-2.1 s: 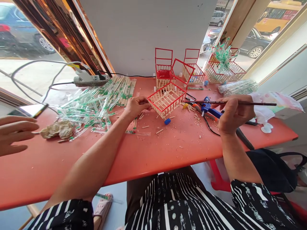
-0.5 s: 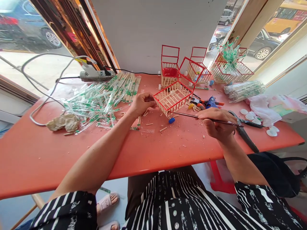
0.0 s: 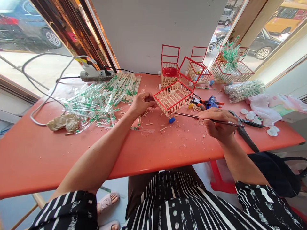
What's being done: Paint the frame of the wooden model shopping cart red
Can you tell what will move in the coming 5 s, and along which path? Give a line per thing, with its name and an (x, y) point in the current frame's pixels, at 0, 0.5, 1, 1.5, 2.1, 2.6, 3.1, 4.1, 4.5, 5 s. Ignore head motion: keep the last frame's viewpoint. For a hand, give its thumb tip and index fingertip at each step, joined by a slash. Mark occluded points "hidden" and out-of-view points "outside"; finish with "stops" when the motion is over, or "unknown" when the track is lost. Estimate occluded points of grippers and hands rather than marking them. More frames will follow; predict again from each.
long thin dark paintbrush: (207, 119) (225, 104) (237, 94) (235, 94) (239, 82) (224, 97) (218, 116) (212, 118) (217, 117) (215, 119)
left hand: (160, 104)/(155, 101) (160, 104)/(157, 102) (162, 104)/(155, 101) (164, 102)/(155, 101) (163, 107)/(153, 106) (159, 111)/(155, 110) (163, 112)/(158, 113) (160, 114)/(159, 113) (149, 109)/(147, 111) (144, 110)/(142, 111)

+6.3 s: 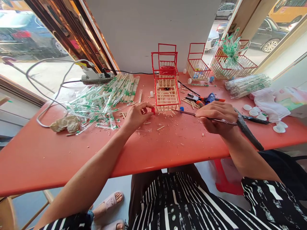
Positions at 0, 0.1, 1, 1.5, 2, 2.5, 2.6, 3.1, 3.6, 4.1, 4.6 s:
long thin dark paintbrush: (204, 117) (202, 117) (199, 118) (201, 118) (203, 118) (197, 119) (192, 120) (192, 121) (199, 120) (193, 120) (194, 120)
right hand: (198, 117)/(198, 119) (196, 117)/(196, 119) (193, 118)/(193, 120) (195, 120)/(193, 120) (196, 119)/(194, 119) (191, 121)/(190, 121) (188, 122)/(187, 122) (188, 122)/(187, 122) (193, 121)/(192, 121) (187, 121)/(186, 121) (190, 122)/(188, 121)

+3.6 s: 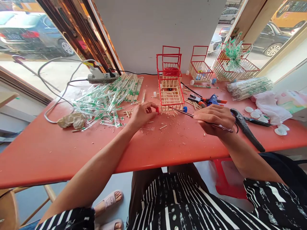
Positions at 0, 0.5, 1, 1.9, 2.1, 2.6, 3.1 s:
long thin dark paintbrush: (201, 119) (196, 119) (197, 119) (194, 120) (194, 118) (194, 118) (194, 121)
right hand: (195, 120)/(194, 120) (190, 121)/(189, 121) (192, 121)/(190, 120) (191, 120)/(188, 122) (192, 118)/(189, 119) (192, 119)/(190, 120) (193, 122)/(190, 124)

